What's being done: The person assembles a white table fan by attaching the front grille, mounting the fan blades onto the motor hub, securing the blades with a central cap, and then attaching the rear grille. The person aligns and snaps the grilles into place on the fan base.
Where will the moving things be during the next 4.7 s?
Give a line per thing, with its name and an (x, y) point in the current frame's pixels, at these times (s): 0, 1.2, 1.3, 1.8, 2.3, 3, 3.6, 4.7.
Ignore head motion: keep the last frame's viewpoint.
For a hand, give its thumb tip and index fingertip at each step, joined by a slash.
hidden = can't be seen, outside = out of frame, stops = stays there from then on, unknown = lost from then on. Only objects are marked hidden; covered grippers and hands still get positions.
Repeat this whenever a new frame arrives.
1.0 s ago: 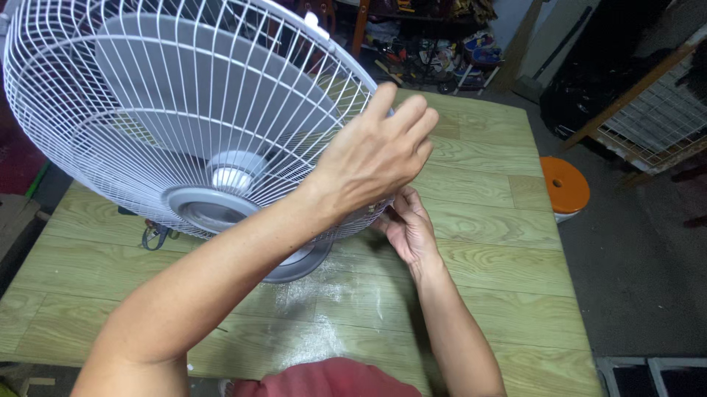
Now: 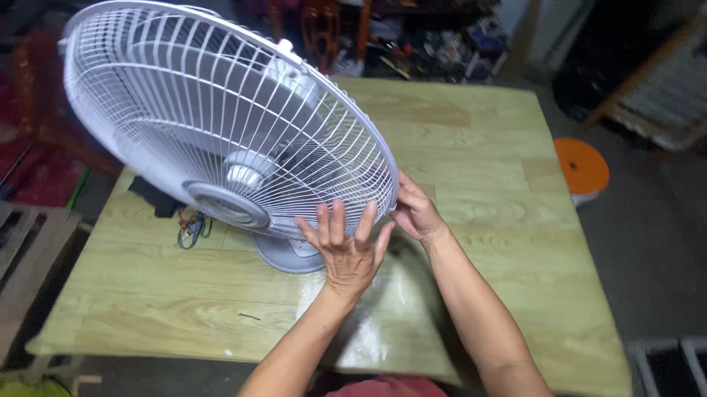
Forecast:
white table fan: (245, 152) (275, 150) (275, 150) (279, 154) (274, 146) (274, 150) (278, 146) (282, 143)
left hand: (387, 222)/(372, 205) (384, 203)/(357, 207) (384, 204)/(358, 208) (384, 205)/(360, 210) (384, 201)/(357, 205) (387, 200)/(360, 205) (383, 202)/(355, 207) (395, 195)/(354, 212)
right hand: (396, 185)/(380, 164) (390, 198)/(371, 164) (391, 198)/(372, 164) (391, 203)/(371, 167) (388, 193)/(368, 161) (380, 177)/(366, 161) (387, 195)/(370, 168) (384, 200)/(365, 170)

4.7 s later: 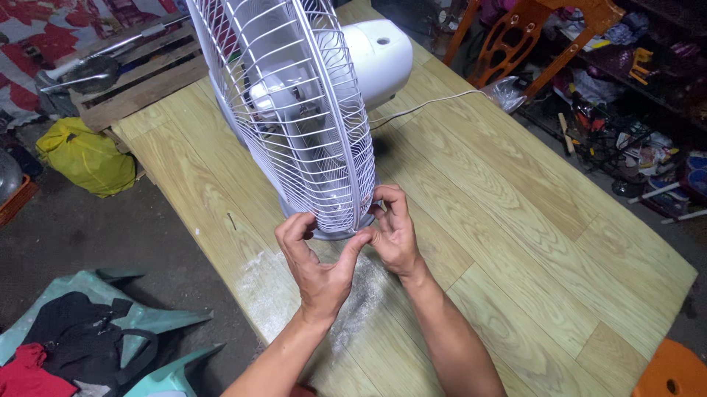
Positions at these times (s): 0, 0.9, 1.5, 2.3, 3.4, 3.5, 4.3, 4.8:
white table fan: (304, 105) (309, 109) (286, 108) (296, 95) (227, 67) stops
left hand: (367, 236)/(311, 213) (335, 234)/(317, 212) (259, 207)/(261, 190) (190, 53)/(212, 47) (157, 86)/(124, 21) (157, 88)/(123, 24) (164, 104)/(140, 45) (164, 107)/(141, 47)
right hand: (361, 232)/(375, 193) (354, 243)/(390, 194) (356, 228)/(393, 212) (375, 188)/(425, 182) (270, 160)/(290, 139) (269, 163)/(289, 142) (263, 166)/(284, 147) (260, 167)/(279, 145)

